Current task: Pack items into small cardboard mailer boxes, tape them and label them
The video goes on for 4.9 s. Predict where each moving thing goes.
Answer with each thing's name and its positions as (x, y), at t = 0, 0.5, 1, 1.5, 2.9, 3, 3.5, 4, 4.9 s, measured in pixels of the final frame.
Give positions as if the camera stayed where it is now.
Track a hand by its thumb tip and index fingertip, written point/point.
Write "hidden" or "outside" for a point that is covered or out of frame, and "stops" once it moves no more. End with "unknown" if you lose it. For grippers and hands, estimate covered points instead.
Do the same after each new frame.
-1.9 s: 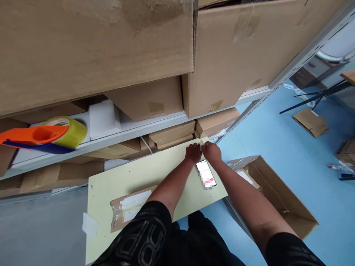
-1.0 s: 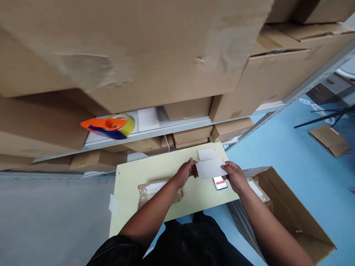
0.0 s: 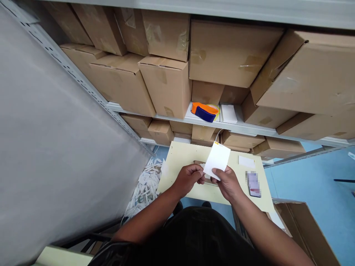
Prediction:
white adhesive label: (217, 160) (223, 164) (222, 165) (212, 181) (202, 179) (204, 177) (213, 182) (211, 171) (221, 166)
small taped cardboard mailer box: (205, 173) (205, 173) (205, 173) (205, 173) (205, 173) (205, 173) (205, 173) (205, 173) (220, 167)
left hand: (204, 172)/(203, 176) (210, 175)/(209, 177) (213, 175)/(211, 177) (208, 179)/(207, 181) (204, 193)/(200, 190) (204, 189)/(202, 191) (208, 187)/(204, 191) (203, 171)/(201, 176) (208, 167)/(205, 164)
right hand: (212, 169)/(212, 169) (219, 172)/(219, 171) (217, 172)/(217, 171) (213, 176)/(213, 180) (208, 177)/(209, 181) (210, 178)/(210, 182) (221, 186)/(221, 190) (220, 176)/(221, 183) (238, 170)/(234, 170)

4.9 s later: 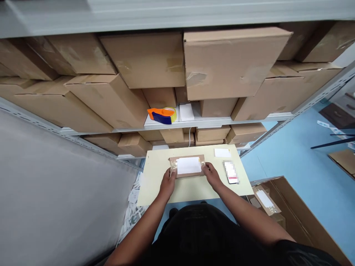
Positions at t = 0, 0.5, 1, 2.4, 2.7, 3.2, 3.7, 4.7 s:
white adhesive label: (189, 166) (215, 142) (295, 172) hidden hidden hidden hidden hidden
small taped cardboard mailer box: (187, 166) (214, 142) (296, 171) hidden hidden hidden hidden hidden
left hand: (174, 170)/(175, 167) (199, 143)/(198, 138) (274, 159)/(272, 156) (233, 179)/(232, 179) (193, 198)/(194, 195) (143, 237)/(149, 227) outside outside
right hand: (203, 165)/(203, 166) (234, 147)/(230, 148) (326, 194)/(313, 192) (275, 176)/(268, 177) (240, 181)/(236, 180) (186, 186)/(186, 185) (136, 232)/(141, 227) outside

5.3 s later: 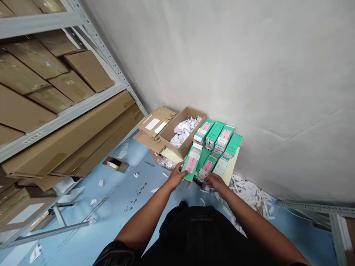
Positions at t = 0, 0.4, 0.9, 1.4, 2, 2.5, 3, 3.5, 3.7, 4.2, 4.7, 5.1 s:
green and pink product box: (191, 162) (199, 172) (248, 235) outside outside outside outside outside outside outside outside outside
left hand: (190, 170)/(186, 162) (193, 173)/(199, 171) (224, 202)/(219, 211) outside outside outside outside outside outside outside outside outside
right hand: (205, 174)/(205, 177) (209, 166)/(203, 162) (262, 237)/(257, 225) outside outside unknown

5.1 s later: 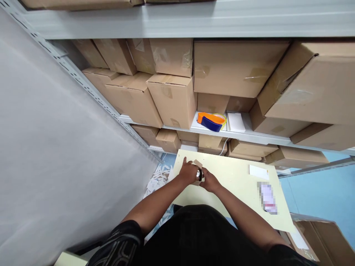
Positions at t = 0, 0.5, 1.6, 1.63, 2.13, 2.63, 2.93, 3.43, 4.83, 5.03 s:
green and pink product box: (199, 174) (194, 178) (167, 178) (167, 178) (167, 178) (167, 178) (167, 178) (167, 178) (176, 177) (180, 178)
white bottle with metallic lid: (198, 174) (187, 164) (191, 170) (191, 172) (196, 165) (193, 172) (191, 170) (190, 169) (200, 181) (199, 182)
left hand: (198, 178)/(197, 173) (183, 165)/(183, 155) (185, 172)/(185, 152) (186, 171)/(188, 153) (190, 162)/(194, 154) (187, 163)/(196, 163) (189, 161)/(191, 157) (192, 165)/(190, 157) (164, 183)/(165, 170) (170, 181)/(171, 173)
right hand: (199, 184)/(199, 168) (198, 185)/(199, 167) (193, 184)/(190, 172) (194, 184)/(189, 174) (201, 168)/(189, 174) (199, 169)/(187, 176) (194, 174)/(191, 170) (192, 175)/(190, 169) (195, 175)/(198, 167) (195, 179)/(197, 172)

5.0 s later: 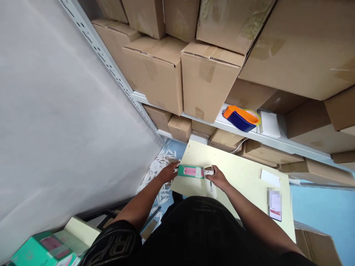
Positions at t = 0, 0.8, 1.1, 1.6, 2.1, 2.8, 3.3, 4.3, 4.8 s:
green and pink product box: (191, 171) (201, 172) (204, 173) (199, 169) (205, 169) (207, 167) (205, 166) (198, 148) (197, 148)
white bottle with metallic lid: (210, 180) (220, 174) (228, 169) (212, 168) (205, 168) (207, 168) hidden hidden hidden
left hand: (179, 172)/(180, 164) (193, 168)/(196, 165) (199, 168)/(200, 167) (199, 162)/(199, 163) (201, 160)/(201, 163) (202, 169)/(207, 168) (198, 173)/(200, 160) (194, 153)/(194, 145) (184, 171)/(185, 165)
right hand: (206, 175)/(208, 169) (220, 170)/(225, 162) (229, 174)/(240, 159) (211, 175)/(220, 162) (203, 174)/(207, 164) (208, 174)/(213, 163) (210, 173)/(208, 165) (199, 155)/(200, 150) (205, 173)/(206, 171)

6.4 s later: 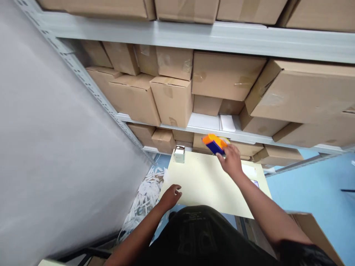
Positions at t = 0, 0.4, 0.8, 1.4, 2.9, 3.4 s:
orange and blue tape dispenser: (216, 145) (228, 185) (231, 185) (234, 189) hidden hidden
left hand: (180, 193)/(182, 189) (191, 191)/(192, 188) (197, 193)/(198, 191) (181, 228)/(180, 221) unknown
right hand: (217, 154)/(220, 150) (229, 191)/(229, 189) (232, 193)/(231, 186) (203, 194)/(201, 192) outside unknown

